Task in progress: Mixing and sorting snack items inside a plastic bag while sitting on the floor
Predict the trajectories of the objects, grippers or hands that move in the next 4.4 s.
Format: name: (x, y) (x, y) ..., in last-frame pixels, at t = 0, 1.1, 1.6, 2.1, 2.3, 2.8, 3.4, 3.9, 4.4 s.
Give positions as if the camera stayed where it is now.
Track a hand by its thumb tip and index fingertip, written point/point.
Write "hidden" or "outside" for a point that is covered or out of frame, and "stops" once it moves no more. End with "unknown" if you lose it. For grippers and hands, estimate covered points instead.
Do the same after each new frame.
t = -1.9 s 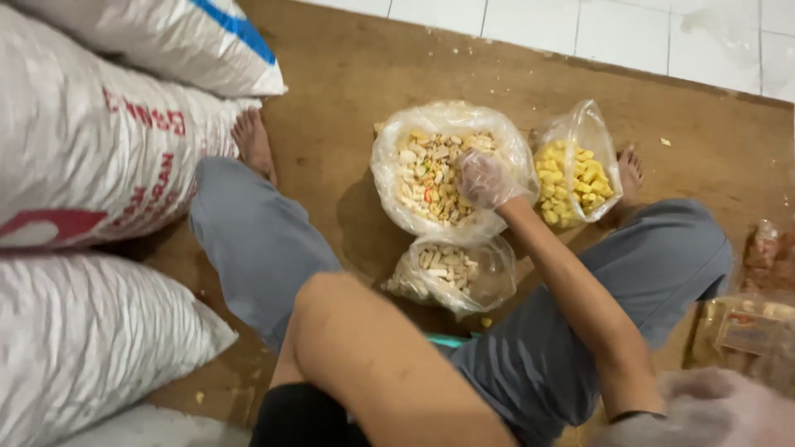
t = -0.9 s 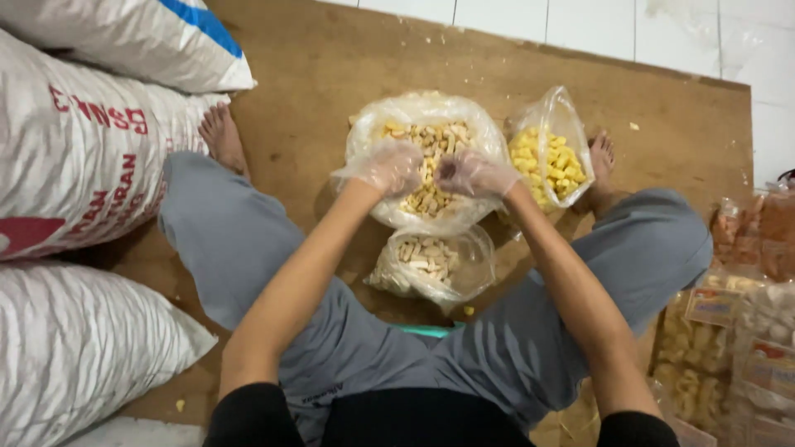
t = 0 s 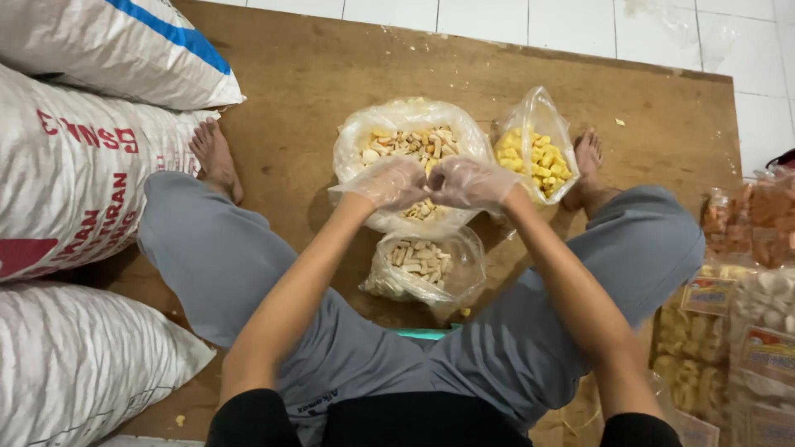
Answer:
left hand: (424, 205)/(414, 204) (405, 175)/(403, 185) (417, 201)/(406, 200) (399, 211)/(391, 207) (394, 199)/(387, 198) (400, 192)/(400, 194) (412, 184)/(415, 178) (429, 213)/(423, 213) (416, 187)/(414, 195)
right hand: (423, 203)/(434, 201) (410, 188)/(408, 182) (417, 191)/(408, 186) (441, 210)/(438, 193) (436, 191)/(435, 178) (440, 185)/(442, 182) (417, 191)/(418, 177) (435, 203)/(439, 211) (426, 197)/(421, 189)

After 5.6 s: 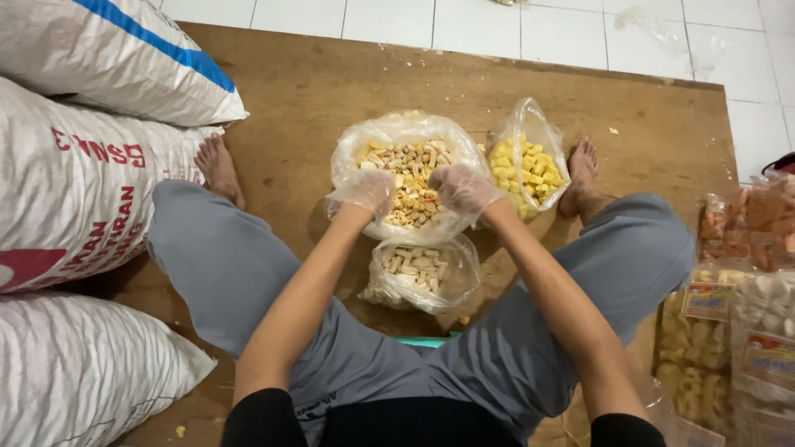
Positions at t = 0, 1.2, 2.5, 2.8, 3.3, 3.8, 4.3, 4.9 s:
large clear plastic bag of mixed snacks: (407, 174) (407, 174) (407, 174) (414, 189) (413, 185) (412, 171) stops
left hand: (384, 196)/(383, 197) (417, 194)/(422, 184) (424, 182)/(408, 163) (413, 175)/(395, 168) (393, 160)/(388, 160) (408, 178)/(408, 173) (417, 198)/(413, 192) (421, 188)/(416, 189)
right hand: (441, 196)/(436, 197) (435, 201)/(427, 187) (409, 174)/(425, 166) (408, 177)/(421, 165) (420, 168)/(424, 159) (430, 196)/(417, 172) (426, 202)/(420, 186) (433, 201)/(436, 197)

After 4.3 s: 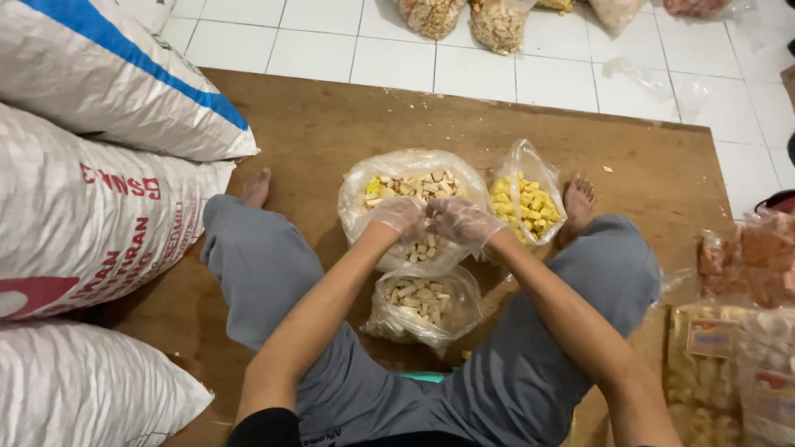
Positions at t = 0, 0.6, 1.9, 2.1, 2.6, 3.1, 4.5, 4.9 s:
left hand: (419, 232)/(415, 225) (423, 222)/(417, 223) (423, 242)/(415, 241) (423, 277)/(407, 270) (412, 252)/(400, 242) (418, 231)/(413, 233) (401, 244)/(397, 239) (405, 215)/(404, 218)
right hand: (428, 236)/(422, 221) (434, 235)/(437, 231) (425, 242)/(434, 236) (427, 273)/(435, 273) (426, 239)/(420, 221) (426, 233)/(420, 215) (435, 237)/(434, 229) (422, 230)/(422, 225)

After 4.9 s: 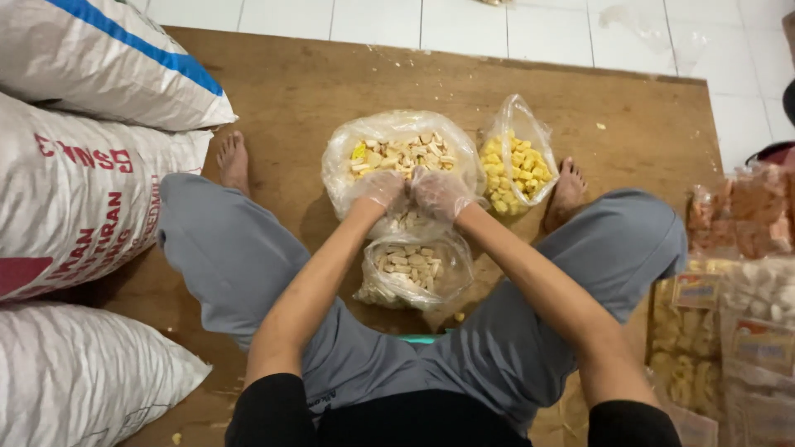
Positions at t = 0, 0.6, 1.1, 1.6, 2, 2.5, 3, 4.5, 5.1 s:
left hand: (395, 183)/(394, 186) (407, 187)/(405, 194) (408, 241)/(400, 231) (415, 204)/(407, 200) (420, 205)/(409, 205) (419, 215)/(413, 220) (404, 205)/(398, 201) (404, 204)/(395, 205) (407, 207)/(404, 203)
right hand: (412, 198)/(413, 192) (404, 200)/(411, 192) (425, 246)/(422, 242) (422, 223)/(424, 203) (416, 208)/(422, 186) (427, 232)/(438, 222) (407, 224)/(423, 219) (425, 212)/(432, 209) (426, 210)/(431, 208)

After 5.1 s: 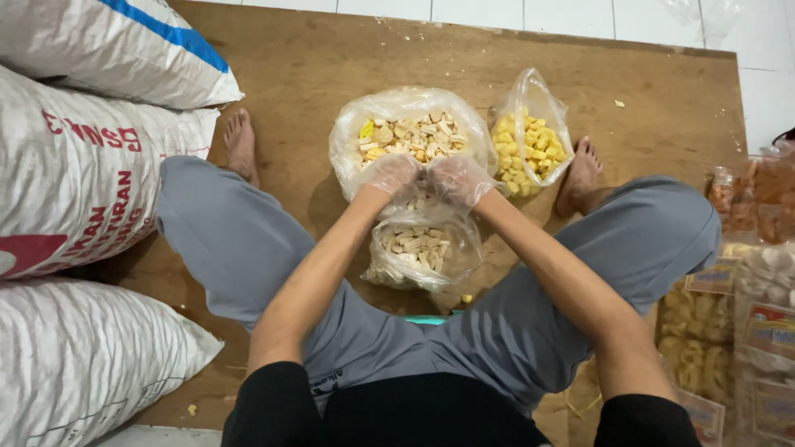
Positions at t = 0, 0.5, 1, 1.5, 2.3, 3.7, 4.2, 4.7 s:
left hand: (415, 184)/(412, 181) (415, 221)/(412, 214) (410, 203)/(398, 186) (407, 188)/(403, 183) (417, 204)/(406, 199) (413, 194)/(405, 190) (413, 235)/(404, 231) (408, 202)/(408, 200)
right hand: (435, 187)/(440, 185) (458, 203)/(468, 198) (444, 196)/(446, 205) (430, 202)/(443, 198) (428, 208)/(432, 196) (425, 190)/(433, 180) (425, 242)/(432, 230) (428, 222)/(432, 209)

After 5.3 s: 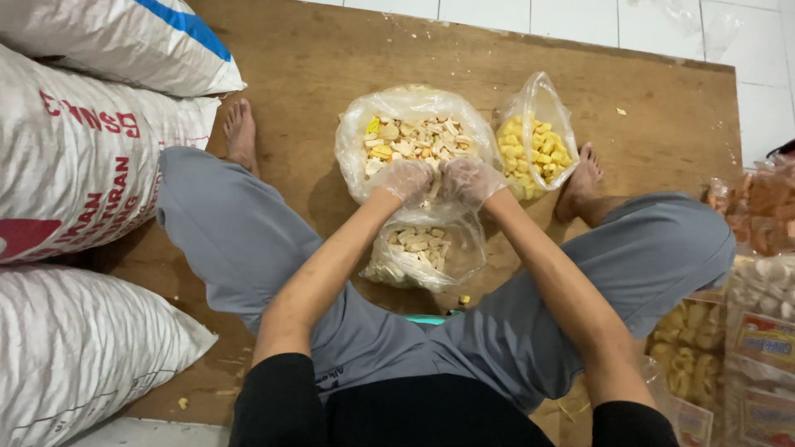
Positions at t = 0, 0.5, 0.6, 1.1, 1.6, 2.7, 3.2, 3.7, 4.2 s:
handful of pale snack pieces: hidden hidden (434, 161) (438, 140) (437, 156) (432, 167) (441, 194) hidden hidden
left hand: (422, 175)/(420, 176) (421, 176)/(419, 175) (422, 176)/(421, 178) (431, 162)/(421, 165) (429, 166)/(421, 170) (423, 181)/(416, 180) (431, 220)/(427, 215) (418, 191)/(412, 190) (417, 183)/(411, 180)
right hand: (440, 186)/(443, 171) (442, 185)/(443, 169) (442, 185)/(443, 170) (435, 157)/(435, 145) (440, 162)/(433, 155) (432, 186)/(432, 179) (440, 216)/(438, 206) (439, 198)/(439, 195) (436, 185)/(436, 181)

